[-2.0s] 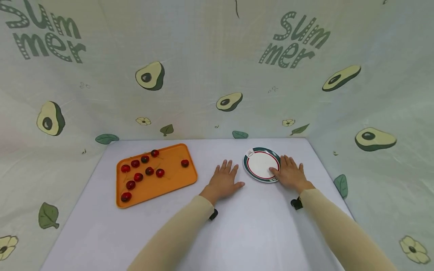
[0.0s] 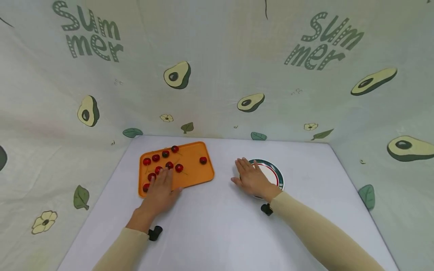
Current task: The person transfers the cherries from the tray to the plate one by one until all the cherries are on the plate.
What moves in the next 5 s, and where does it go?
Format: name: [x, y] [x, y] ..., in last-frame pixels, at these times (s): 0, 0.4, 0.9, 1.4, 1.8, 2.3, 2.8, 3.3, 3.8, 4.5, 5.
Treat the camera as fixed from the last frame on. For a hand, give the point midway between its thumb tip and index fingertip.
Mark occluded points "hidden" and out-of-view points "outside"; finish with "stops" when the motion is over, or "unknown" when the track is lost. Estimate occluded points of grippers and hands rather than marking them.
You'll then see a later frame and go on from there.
orange tray: [176, 169] [176, 168] [185, 172] [194, 177] stops
left hand: [175, 181] [144, 188] [153, 190] [161, 193] unknown
right hand: [236, 172] [210, 183] [218, 196] [226, 209] [228, 210] unknown

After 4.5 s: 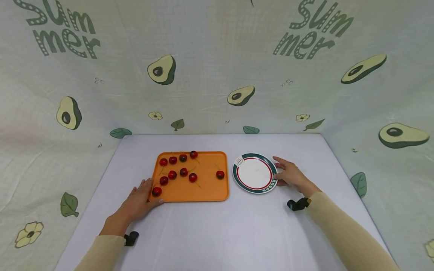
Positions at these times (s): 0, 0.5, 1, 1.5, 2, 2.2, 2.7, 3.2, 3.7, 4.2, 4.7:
red cherry: [163, 181] [163, 181] [163, 181] [163, 181] [163, 181] [163, 181] [163, 181] [164, 178] [164, 174] [166, 169] [176, 159]

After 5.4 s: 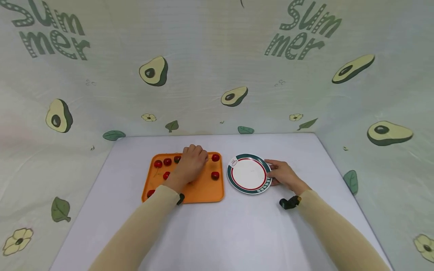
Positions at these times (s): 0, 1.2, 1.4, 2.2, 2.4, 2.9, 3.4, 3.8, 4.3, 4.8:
red cherry: [216, 157] [252, 167] stops
left hand: [206, 160] [244, 166] [246, 166] [246, 166] [239, 165] [185, 165] [150, 183] [150, 187] stops

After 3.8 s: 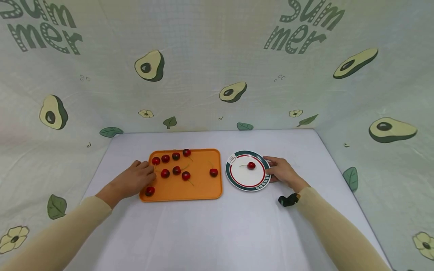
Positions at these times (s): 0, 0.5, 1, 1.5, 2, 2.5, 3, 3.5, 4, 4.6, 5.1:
red cherry: [150, 191] [150, 191] [155, 191] [155, 191] [163, 184] [182, 167] [208, 158] [232, 151] [243, 152] [251, 156] [252, 158]
left hand: [147, 184] [147, 185] [149, 185] [149, 186] [153, 183] [170, 170] [197, 159] [222, 153] [234, 153] [243, 154] [244, 156]

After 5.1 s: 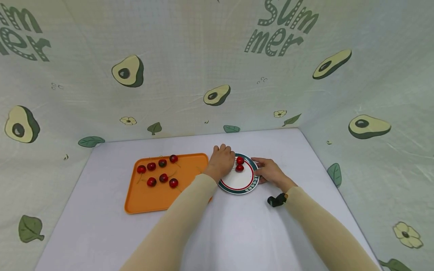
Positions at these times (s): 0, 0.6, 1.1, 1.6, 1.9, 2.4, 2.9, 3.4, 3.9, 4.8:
left hand: [232, 159] [232, 159] [234, 158] [214, 161] [190, 163] [145, 171] [132, 177] [136, 179] [135, 180] [134, 175]

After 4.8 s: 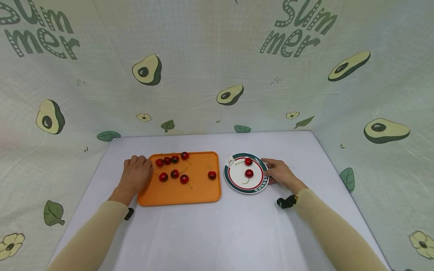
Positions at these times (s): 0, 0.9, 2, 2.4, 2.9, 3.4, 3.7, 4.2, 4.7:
red cherry: [159, 163] [182, 154] [228, 156] [238, 160] [244, 165] [245, 167] stops
left hand: [148, 169] [171, 160] [218, 159] [229, 161] [236, 165] [239, 167] [239, 167] [240, 168] [235, 166]

